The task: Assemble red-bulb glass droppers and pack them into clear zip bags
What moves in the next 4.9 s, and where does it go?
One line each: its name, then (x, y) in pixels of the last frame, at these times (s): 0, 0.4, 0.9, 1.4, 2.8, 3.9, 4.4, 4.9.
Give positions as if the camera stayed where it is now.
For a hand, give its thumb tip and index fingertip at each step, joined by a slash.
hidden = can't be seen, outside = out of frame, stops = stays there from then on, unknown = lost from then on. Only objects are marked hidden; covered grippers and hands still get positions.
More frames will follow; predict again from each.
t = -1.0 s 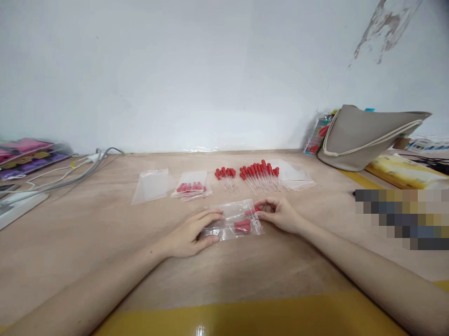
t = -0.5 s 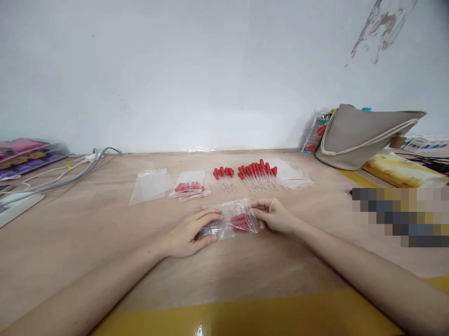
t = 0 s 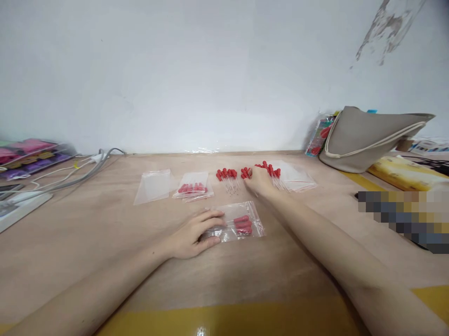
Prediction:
red-bulb glass dropper: hidden hidden (257, 173) (266, 196) (231, 213) (231, 213) (231, 213) hidden
red-bulb glass dropper: hidden hidden hidden hidden hidden (266, 195) (251, 208) (237, 213)
left hand: (218, 239)/(228, 225) (218, 240)/(228, 226) (217, 240)/(228, 222) (217, 240)/(227, 222) (218, 240)/(227, 222) (216, 241)/(227, 217) (216, 240)/(227, 215) unknown
right hand: (248, 178)/(247, 178) (243, 176)/(245, 174) (252, 174)/(260, 160) (266, 190)/(274, 188) (252, 185)/(247, 184) (263, 192)/(273, 186) (253, 210)/(253, 208) (250, 210)/(252, 201)

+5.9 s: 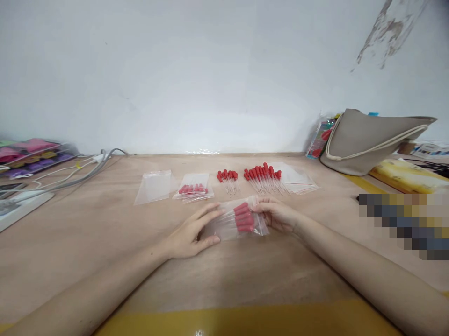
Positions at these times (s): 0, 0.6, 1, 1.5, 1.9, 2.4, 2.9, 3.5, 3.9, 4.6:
clear zip bag: (237, 218) (224, 209) (198, 188) (204, 186) stops
clear zip bag: (154, 188) (154, 188) (154, 188) (157, 180) (165, 175) (230, 229) (232, 224) stops
red-bulb glass dropper: hidden hidden hidden hidden hidden hidden (247, 175) (260, 203) (265, 204) (250, 214)
left hand: (218, 237)/(226, 212) (220, 206)/(222, 199) (205, 181)/(205, 175) (168, 184)/(150, 182) (160, 174)/(161, 169) (215, 247)/(228, 230) (217, 243)/(229, 227) (218, 242)/(229, 224) (218, 243)/(230, 222) (218, 242)/(230, 217)
right hand: (251, 209)/(245, 209) (237, 218)/(233, 219) (255, 217)/(256, 220) (253, 218)/(254, 219) (254, 218)/(254, 220) (241, 179)/(241, 172) (246, 177)/(246, 168) (261, 197)/(269, 193) (273, 194)/(277, 191) (261, 211)/(264, 207)

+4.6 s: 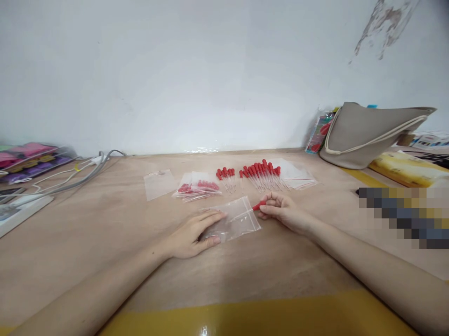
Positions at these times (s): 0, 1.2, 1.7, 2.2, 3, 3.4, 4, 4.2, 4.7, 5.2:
red-bulb glass dropper: (250, 211) (236, 227) stops
red-bulb glass dropper: hidden hidden (241, 177) (262, 182) (266, 201) (257, 206) (253, 215) (238, 220) (237, 224) (237, 224)
left hand: (219, 240)/(229, 215) (219, 238)/(229, 223) (218, 238)/(228, 222) (216, 238)/(230, 225) (215, 237)/(222, 224) (216, 238)/(217, 236) (216, 239)/(226, 214) (216, 238)/(227, 214) (218, 239)/(221, 228) (216, 240)/(226, 218)
right hand: (261, 208)/(264, 203) (251, 225)/(246, 227) (240, 184)/(239, 177) (257, 180)/(259, 161) (271, 194)/(274, 190) (268, 200)/(266, 199) (265, 216)/(264, 213) (253, 219)/(250, 219) (249, 188)/(248, 185) (233, 178)/(233, 177)

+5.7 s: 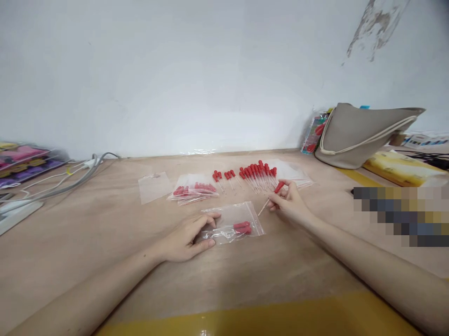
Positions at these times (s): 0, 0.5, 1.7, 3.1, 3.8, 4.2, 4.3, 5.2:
red-bulb glass dropper: (272, 197) (251, 213) (233, 222) hidden hidden hidden hidden hidden
red-bulb glass dropper: hidden hidden (233, 171) (237, 213) (232, 216) (232, 216) (232, 216) hidden
left hand: (214, 242)/(216, 232) (213, 242)/(223, 219) (213, 244)/(223, 225) (213, 243)/(219, 227) (213, 242)/(225, 227) (214, 243)/(227, 224) (214, 243)/(227, 223) (213, 244)/(225, 217)
right hand: (269, 193)/(279, 181) (258, 214)/(260, 209) (235, 182)/(235, 171) (243, 211)/(247, 208) (238, 182)/(239, 179) unknown

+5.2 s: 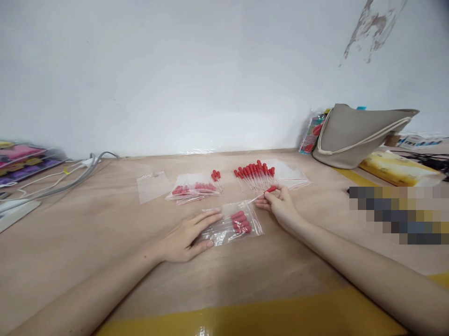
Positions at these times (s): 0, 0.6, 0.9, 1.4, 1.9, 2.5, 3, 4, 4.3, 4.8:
clear zip bag: (233, 223) (232, 222) (231, 221) (234, 222) (252, 203) (197, 187) stops
clear zip bag: (153, 188) (153, 188) (153, 188) (153, 188) (153, 188) (154, 185) (208, 190) (235, 226) stops
red-bulb glass dropper: (262, 195) (238, 215) (234, 213) hidden hidden hidden hidden hidden hidden hidden
red-bulb glass dropper: hidden hidden hidden hidden hidden hidden hidden (241, 181) (260, 192) (266, 198)
right hand: (263, 192)/(272, 186) (248, 212)/(245, 211) (241, 207)/(245, 207) (247, 200)/(249, 205) (264, 190)/(259, 188) (209, 186)/(208, 189) (230, 184)/(231, 184) (240, 185)/(239, 183) (257, 190)/(255, 177) (263, 198)/(273, 182)

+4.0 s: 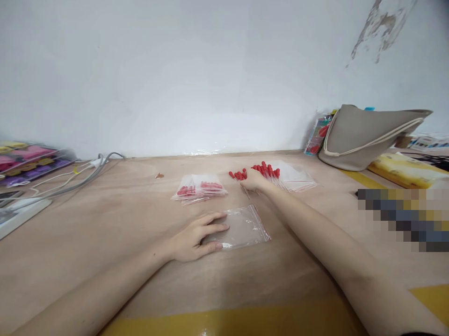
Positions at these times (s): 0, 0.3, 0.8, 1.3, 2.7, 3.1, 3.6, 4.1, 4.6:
red-bulb glass dropper: (246, 182) (265, 193) (272, 200) (258, 221) (245, 228) stops
red-bulb glass dropper: hidden hidden hidden hidden hidden hidden hidden (265, 185) (270, 205)
right hand: (245, 186)/(243, 184) (262, 192)/(260, 178) (269, 200)/(278, 183) (269, 222)/(268, 217) (263, 225)/(256, 225) (263, 211)/(258, 213) (237, 183)/(237, 181) (260, 182)/(265, 166) (271, 195)/(277, 194)

